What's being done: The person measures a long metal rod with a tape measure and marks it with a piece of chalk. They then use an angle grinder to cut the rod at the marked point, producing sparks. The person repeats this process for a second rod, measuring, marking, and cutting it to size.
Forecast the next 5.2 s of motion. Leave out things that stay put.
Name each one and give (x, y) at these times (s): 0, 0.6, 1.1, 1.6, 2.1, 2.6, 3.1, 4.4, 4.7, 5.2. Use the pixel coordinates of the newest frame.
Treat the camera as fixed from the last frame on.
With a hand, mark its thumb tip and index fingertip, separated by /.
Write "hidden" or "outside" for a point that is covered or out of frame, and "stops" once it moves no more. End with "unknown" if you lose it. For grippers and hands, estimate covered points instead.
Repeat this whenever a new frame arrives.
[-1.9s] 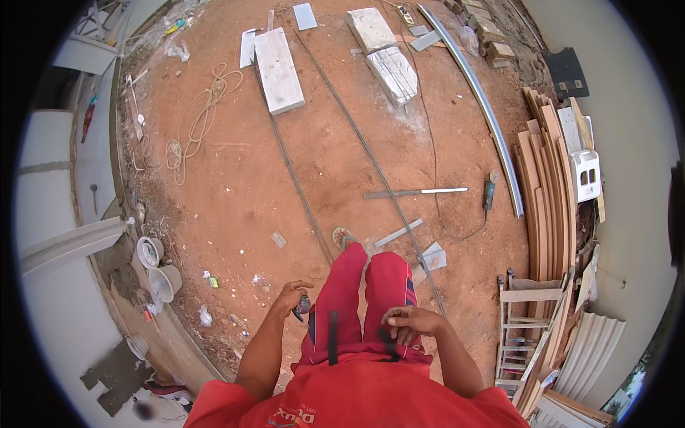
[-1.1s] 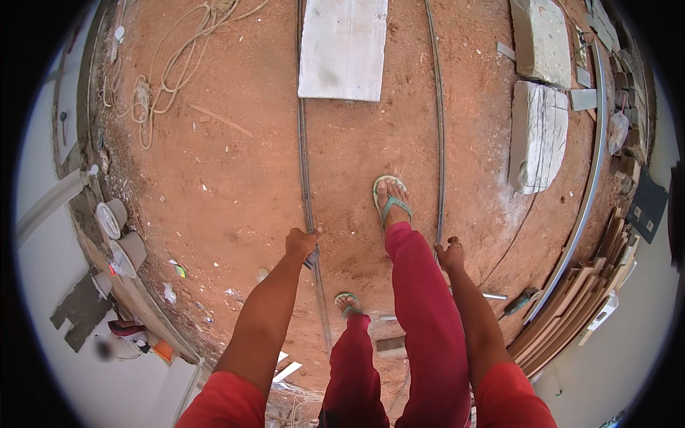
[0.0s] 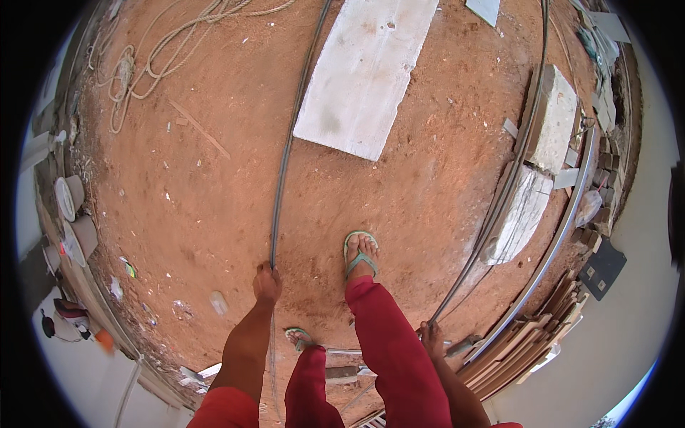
tape measure: hidden (261, 297) (224, 147) (269, 382) hidden hidden hidden outside outside outside
pair of long steel rods: (279, 198) (262, 183) (217, 185) (224, 177) stops
long steel rod: (498, 209) (478, 195) (449, 256) (416, 296) stops
long steel rod: (501, 209) (480, 195) (450, 256) (417, 297) stops
teal angle grinder: (462, 347) (462, 347) (462, 347) (462, 347) (462, 347) (462, 347) (464, 340) (489, 315) stops
left hand: (277, 270)/(269, 265) (263, 272)/(261, 275) (233, 114)/(224, 126) (306, 372)/(307, 369) outside outside outside (441, 421)/(432, 412) outside/(423, 417) outside
right hand: (424, 323)/(421, 328) (422, 313)/(423, 315) (482, 165)/(483, 171) (455, 312)/(458, 306) outside (431, 381)/(430, 380) (445, 340)/(459, 338) (451, 354)/(453, 345) (437, 427)/(434, 424) (472, 395)/(471, 395)

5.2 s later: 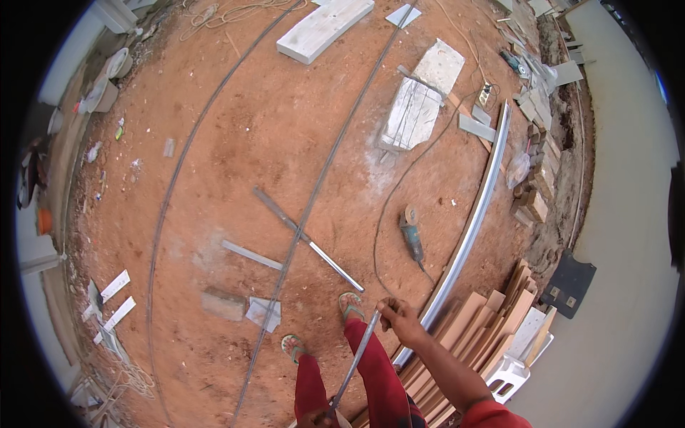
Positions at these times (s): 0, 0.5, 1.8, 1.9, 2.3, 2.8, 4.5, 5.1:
tape measure: (330, 415) outside (281, 389) (281, 390) (280, 391) (279, 404) (321, 92) (333, 74)
long steel rod: (308, 209) (308, 209) (253, 337) (251, 331) (240, 283) (323, 82) stops
left hand: (327, 414)/(332, 417) (282, 423)/outside (265, 374)/(278, 374) (266, 375)/(279, 375) (267, 377)/(280, 379) (269, 383)/(285, 391) (328, 72)/(329, 86) (340, 58)/(340, 68)
right hand: (379, 304)/(380, 311) (354, 228)/(362, 230) (267, 289)/(263, 282) (258, 290)/(255, 282) (236, 268)/(234, 261) (251, 358)/(257, 357) (296, 226)/(300, 234) (293, 202)/(293, 212)

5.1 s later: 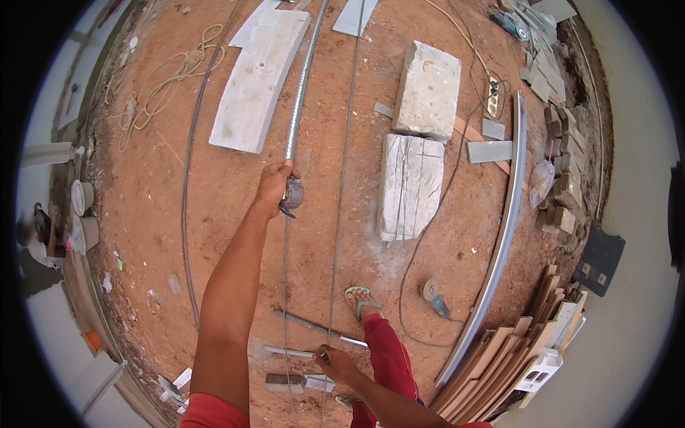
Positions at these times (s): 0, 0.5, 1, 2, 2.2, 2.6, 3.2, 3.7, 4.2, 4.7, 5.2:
tape measure: (292, 194) (293, 191) (293, 190) (291, 204) (287, 222) (297, 204) (297, 195) (296, 196) (295, 193) (296, 194) (304, 215)
left hand: (291, 160)/(297, 177) (291, 157)/(298, 174) (291, 156)/(297, 173) (288, 171)/(295, 188) (287, 188)/(293, 204) (296, 170)/(300, 187) (296, 162)/(301, 178) (295, 163)/(301, 179) (294, 161)/(300, 177) (295, 163)/(301, 178) (303, 184)/(309, 199)

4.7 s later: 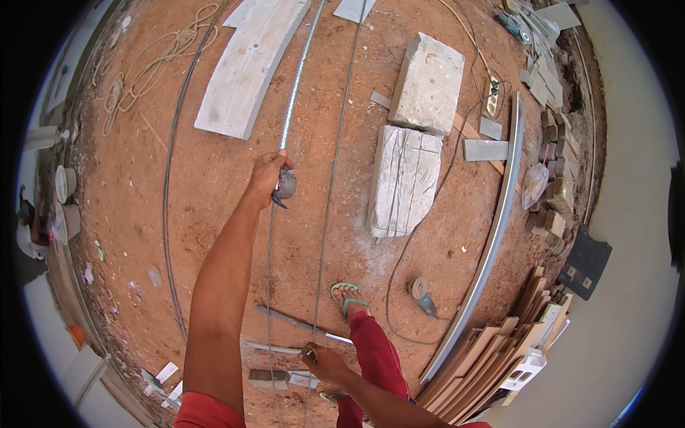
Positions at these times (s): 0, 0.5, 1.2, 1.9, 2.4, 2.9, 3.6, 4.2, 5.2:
tape measure: (285, 184) (292, 207) (288, 252) (278, 352) (286, 381) (289, 384) (284, 385) (279, 393) (280, 390)
left hand: (285, 151)/(290, 167) (292, 174)/(298, 190) (284, 222)/(290, 236) (272, 336)/(278, 342) (279, 369)/(284, 371) (281, 379)/(284, 376) (275, 378)/(279, 379) (276, 381)/(282, 387) (278, 380)/(285, 383)
right hand: (301, 357)/(305, 354) (302, 359)/(305, 355) (304, 365)/(309, 362) (341, 387)/(345, 382) (359, 384)/(363, 380) (368, 393)/(370, 389) outside (308, 377)/(305, 372) (270, 360)/(268, 358)

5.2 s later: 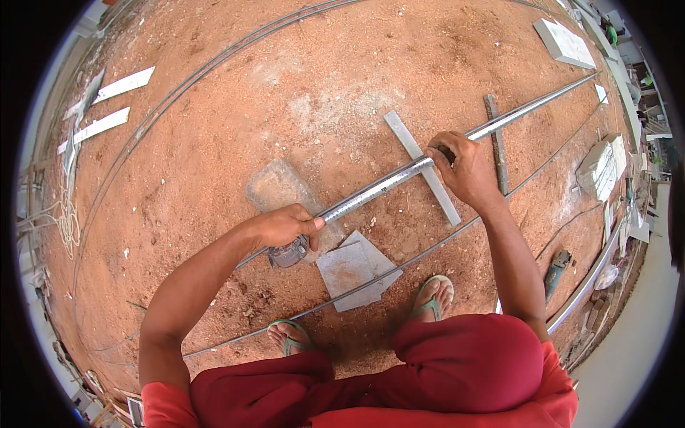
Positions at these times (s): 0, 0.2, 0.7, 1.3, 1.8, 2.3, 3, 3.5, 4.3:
tape measure: (288, 251) (292, 251) (326, 232) (363, 215) hidden hidden (349, 235) (302, 255) (282, 255)
white chalk piece: (126, 253) (126, 253) (126, 253) (126, 253) (126, 253) (126, 253) (159, 172) (464, 122) (458, 154)
left hand: (327, 222)/(315, 247) (329, 221)/(318, 246) (345, 215)/(334, 218) (366, 196)/(367, 193) (372, 199)/(379, 194) (371, 206)/(383, 201) (357, 217)/(359, 216) (334, 224)/(323, 246) (323, 226)/(307, 248)
right hand: (434, 154)/(435, 149) (458, 160)/(461, 156) (349, 146)/(350, 135) (172, 233)/(164, 224) (156, 260)/(135, 252) (159, 258)/(133, 250) (174, 172)/(167, 163) (470, 121)/(469, 103) (456, 163)/(456, 151)

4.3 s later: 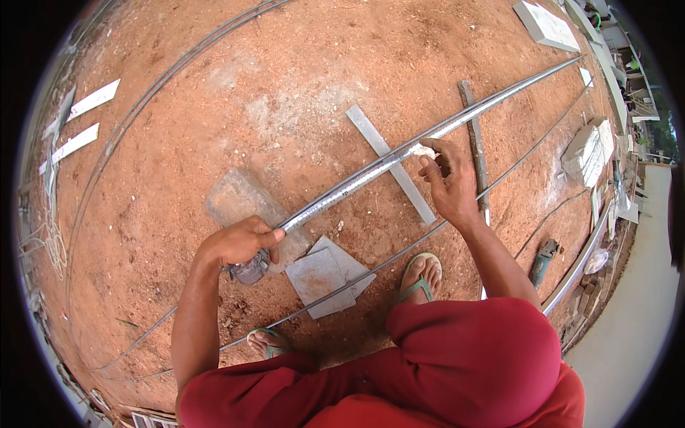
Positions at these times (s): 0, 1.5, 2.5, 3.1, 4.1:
tape measure: (247, 269) (254, 266) (252, 265) (265, 282) (279, 292)
white chalk piece: (424, 151) (333, 188) (331, 183) (349, 186) (379, 169)
left hand: (286, 236)/(274, 259) (290, 234)/(278, 260) (289, 233)/(277, 259) (300, 246)/(288, 271) (309, 263)/(303, 280)
right hand: (424, 160)/(424, 145) (352, 182)/(331, 180) (341, 182)/(330, 183) (353, 195)/(350, 175) (373, 183)/(376, 157)

